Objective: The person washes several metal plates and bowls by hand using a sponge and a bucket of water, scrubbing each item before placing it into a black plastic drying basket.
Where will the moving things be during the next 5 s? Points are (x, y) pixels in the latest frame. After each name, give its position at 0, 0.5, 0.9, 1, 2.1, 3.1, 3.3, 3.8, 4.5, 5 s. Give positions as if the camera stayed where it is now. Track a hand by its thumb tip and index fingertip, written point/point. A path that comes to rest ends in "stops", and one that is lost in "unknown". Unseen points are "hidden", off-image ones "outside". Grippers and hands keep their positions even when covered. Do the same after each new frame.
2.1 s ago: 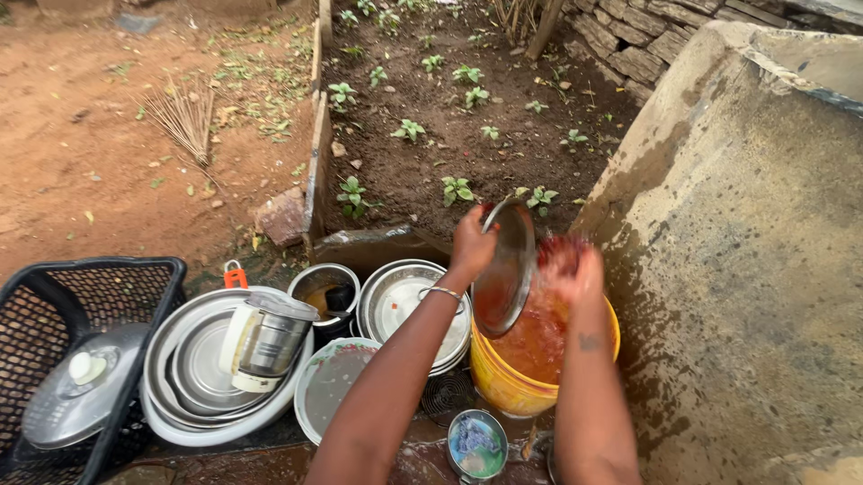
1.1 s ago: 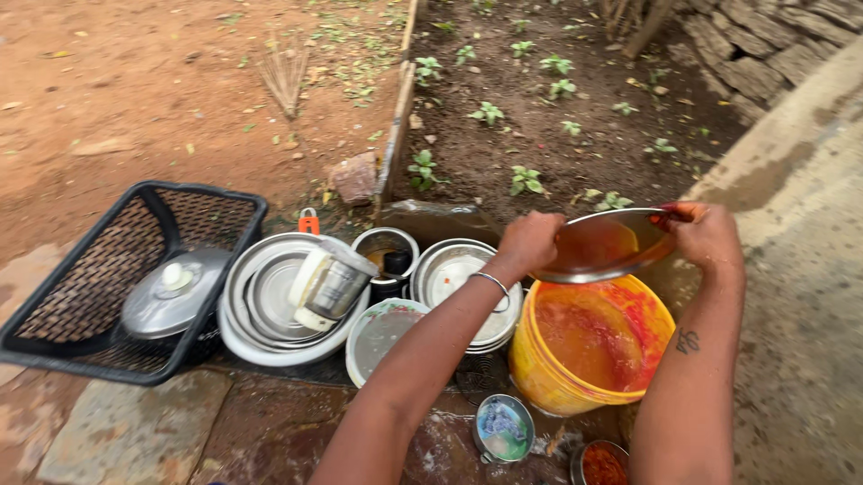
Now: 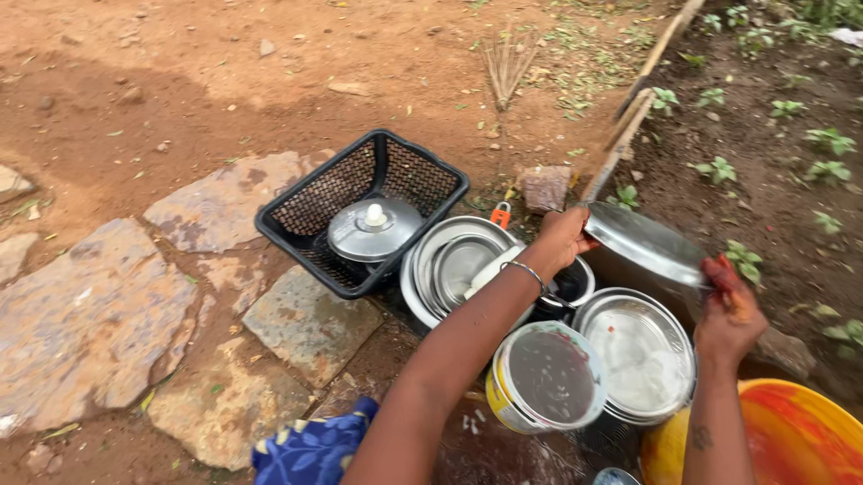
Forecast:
shallow steel plate: (647, 245) (405, 181) (374, 211) (374, 213) (382, 218) stops
deep-rimmed steel plate: (635, 353) (635, 353) (635, 353) (635, 353) (635, 353) (635, 353) (624, 351) (635, 354) (649, 305) (683, 301)
blue scrubbing cloth: outside outside outside outside outside outside outside outside outside (620, 473)
left hand: (588, 212)/(589, 214) (401, 188)/(383, 194) (372, 219)/(364, 224) (372, 219)/(363, 218) (504, 228)/(500, 231) (607, 338)/(594, 327) (611, 343)/(592, 316) (596, 326)/(591, 323) (607, 291)/(599, 287) (646, 278)/(657, 250)
right hand: (709, 293)/(716, 269) (747, 388)/(764, 386) (725, 389)/(744, 397) (726, 388)/(742, 392) outside/(600, 482) outside outside outside outside (626, 452)/(629, 457)

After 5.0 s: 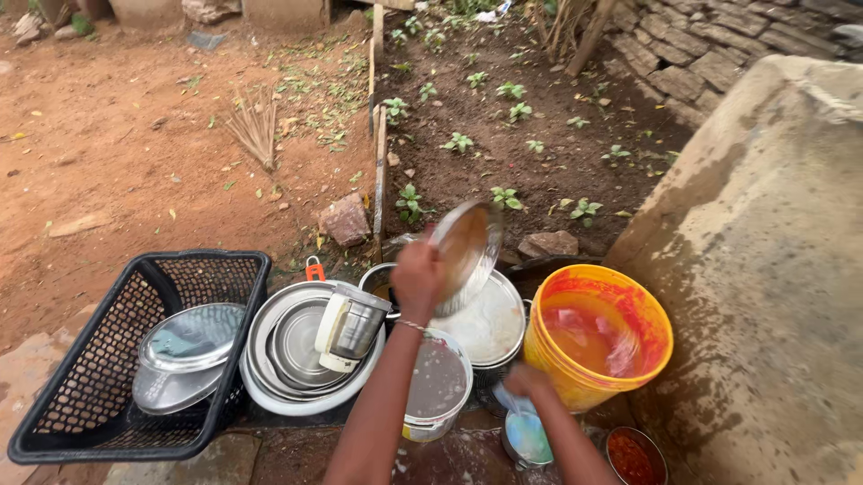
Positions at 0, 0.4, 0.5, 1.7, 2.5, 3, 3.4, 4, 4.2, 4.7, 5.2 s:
deep-rimmed steel plate: (462, 257) (449, 294) (455, 299) (418, 282) (433, 290) (475, 315) (474, 311) (446, 296) (470, 304) (448, 290) (465, 303)
blue scrubbing cloth: (514, 399) (475, 272) (474, 261) (435, 310) (455, 303) (468, 280) (453, 298) (472, 286) (429, 323) (446, 329) (464, 292)
left hand: (433, 255)/(427, 231) (397, 278)/(398, 276) (400, 281)/(402, 276) (373, 285)/(378, 275) (386, 288)/(394, 279) (410, 293)/(415, 279) (415, 290)/(421, 276) (390, 289)/(396, 275) (410, 288)/(415, 274) stops
right hand: (504, 383)/(509, 383) (484, 273)/(491, 261) (481, 266)/(483, 256) (435, 334)/(439, 301) (437, 351)/(447, 297) (435, 331)/(449, 285) (439, 339)/(452, 297) (466, 318)/(463, 310) (447, 333)/(447, 333) (460, 337)/(450, 314) (436, 341)/(451, 298)

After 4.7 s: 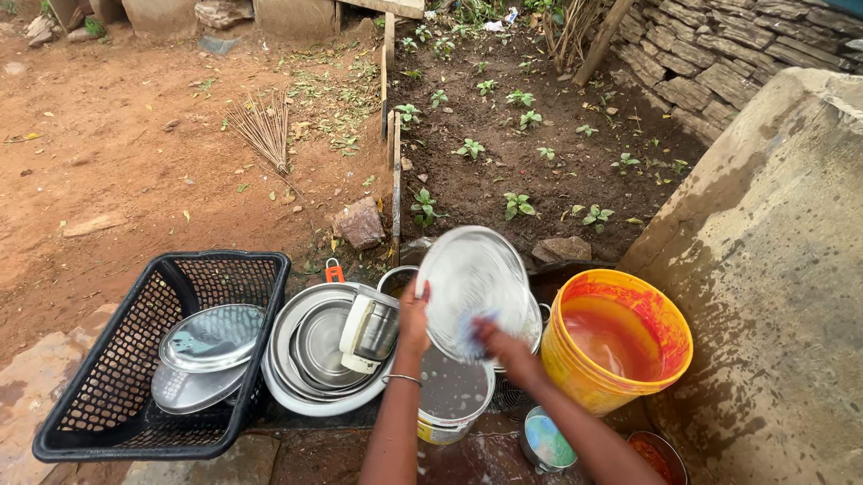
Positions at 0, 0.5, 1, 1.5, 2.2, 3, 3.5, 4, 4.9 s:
deep-rimmed steel plate: (473, 292) (489, 306) (479, 299) (478, 298) (482, 296) (504, 324) (479, 321) (456, 297) (494, 315)
blue scrubbing cloth: (476, 330) (498, 292) (446, 326) (500, 301) (511, 299) (496, 282) (503, 283) (480, 310) (487, 272)
left hand: (438, 294)/(442, 278) (439, 290)/(441, 277) (429, 289)/(435, 282) (430, 286)/(437, 273) (437, 286)/(440, 275) (438, 296)/(445, 287) (432, 296)/(438, 285) (417, 300)/(419, 286) (423, 297)/(437, 286)
right hand: (489, 338)/(478, 316) (467, 341)/(483, 298) (454, 361)/(459, 316) (473, 346)/(481, 299) (486, 335)/(493, 299) (460, 331)/(477, 284) (484, 334)/(494, 286) (460, 336)/(481, 300) (460, 312)/(473, 272)

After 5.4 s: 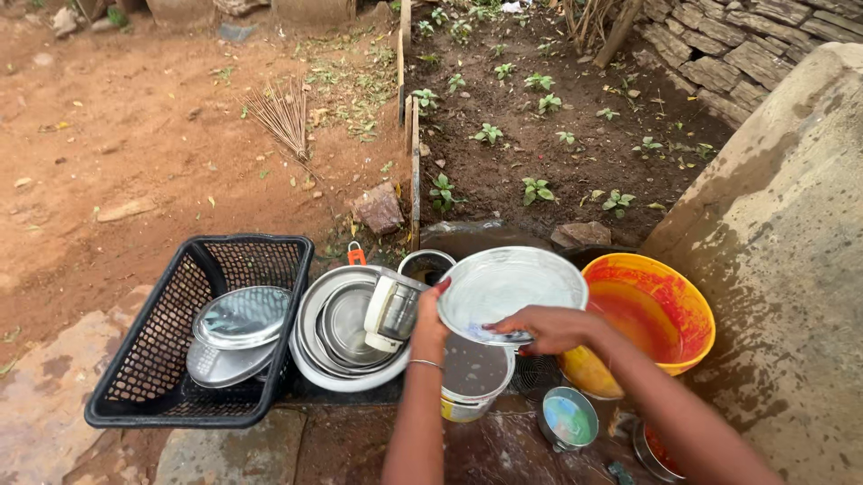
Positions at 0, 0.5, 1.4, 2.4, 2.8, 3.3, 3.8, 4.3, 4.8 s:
deep-rimmed steel plate: (512, 295) (526, 290) (517, 284) (474, 281) (487, 283) (499, 296) (479, 287) (505, 299) (524, 277)
blue scrubbing cloth: (494, 333) (487, 315) (475, 315) (468, 303) (456, 302) (489, 252) (499, 287) (528, 263) (557, 239)
left hand: (458, 279)/(475, 278) (467, 290)/(485, 285) (453, 282)/(466, 282) (418, 293)/(431, 279) (425, 286)/(438, 273) (440, 282)/(440, 266) (453, 268)/(441, 270) (490, 277)/(493, 284) (495, 264)/(486, 272)
right hand: (519, 348)/(485, 317) (515, 351)/(486, 319) (510, 362)/(470, 322) (465, 331)/(481, 280) (461, 324)/(461, 292) (472, 299)/(478, 268) (483, 303)/(500, 282) (530, 261)/(526, 261) (552, 234)/(543, 238)

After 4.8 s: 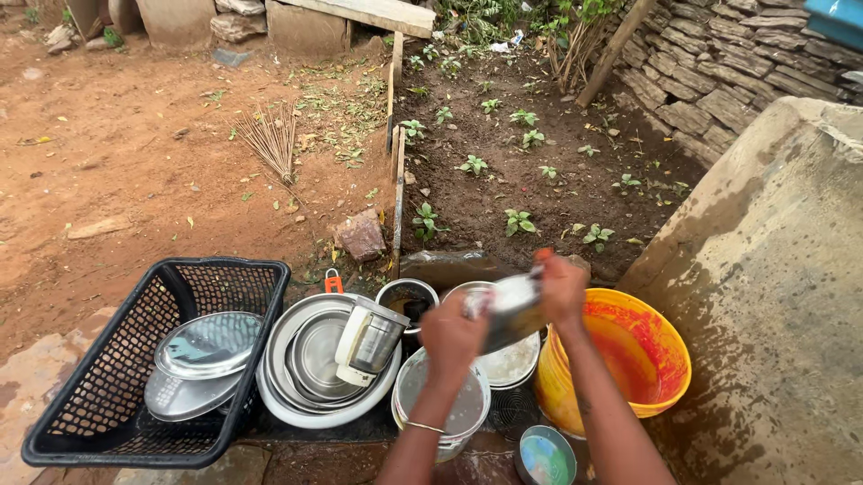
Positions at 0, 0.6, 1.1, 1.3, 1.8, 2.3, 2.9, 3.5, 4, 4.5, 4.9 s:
deep-rimmed steel plate: (504, 310) (457, 294) (465, 300) (490, 309) (494, 317) (484, 316) (490, 316) (481, 301) (480, 315) (485, 325) (499, 326)
blue scrubbing cloth: (538, 271) (478, 290) (490, 290) (503, 251) (463, 319) (459, 319) (453, 318) (438, 271) (475, 256) (504, 273) (458, 323)
left hand: (474, 296)/(465, 303) (441, 293)/(442, 312) (421, 306)/(446, 310) (474, 324)/(474, 329) (496, 334)/(473, 317) (481, 331)/(476, 320) (485, 335)/(474, 331) (436, 296)/(443, 312) (412, 303)/(434, 321) (467, 322)/(466, 326) (485, 345)/(480, 335)
right hand: (533, 266)/(525, 270) (479, 309)/(477, 307) (482, 306)/(486, 277) (507, 269)/(491, 258) (489, 268)/(485, 264) (489, 255)/(485, 251) (486, 266)/(480, 264) (455, 281)/(457, 267) (462, 287)/(464, 269) (515, 271)/(506, 267) (478, 314)/(480, 300)

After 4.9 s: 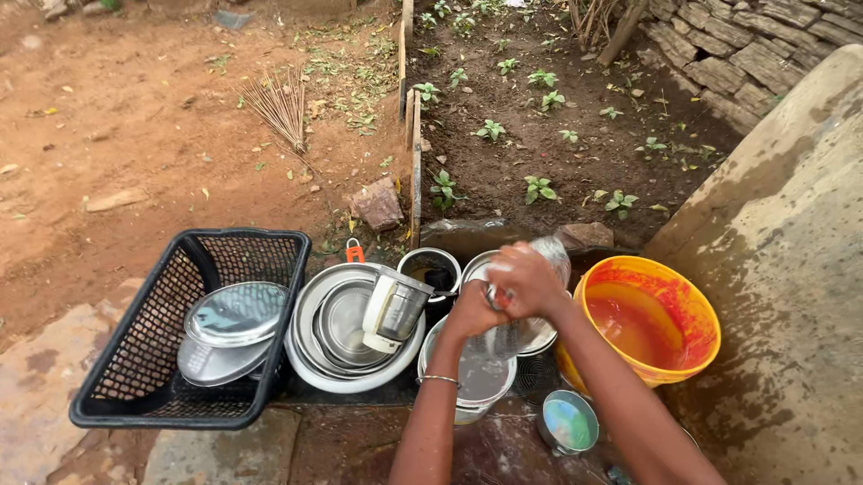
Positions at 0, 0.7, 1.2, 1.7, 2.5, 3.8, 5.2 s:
deep-rimmed steel plate: (526, 296) (519, 285) (514, 264) (518, 290) (523, 288) (513, 291) (451, 278)
blue scrubbing cloth: (495, 292) (549, 233) (564, 413) (580, 424) hidden hidden hidden
left hand: (512, 315)/(505, 305) (513, 311)/(505, 298) (508, 298)/(500, 284) (485, 328)/(480, 323) (459, 291)/(472, 303) (445, 306)/(460, 306) (491, 322)/(494, 299)
right hand: (506, 284)/(507, 270) (551, 241)/(541, 238) (550, 373)/(548, 382) (568, 295)/(566, 280) (556, 306)/(571, 289) (548, 311)/(562, 295) (510, 290)/(519, 261)

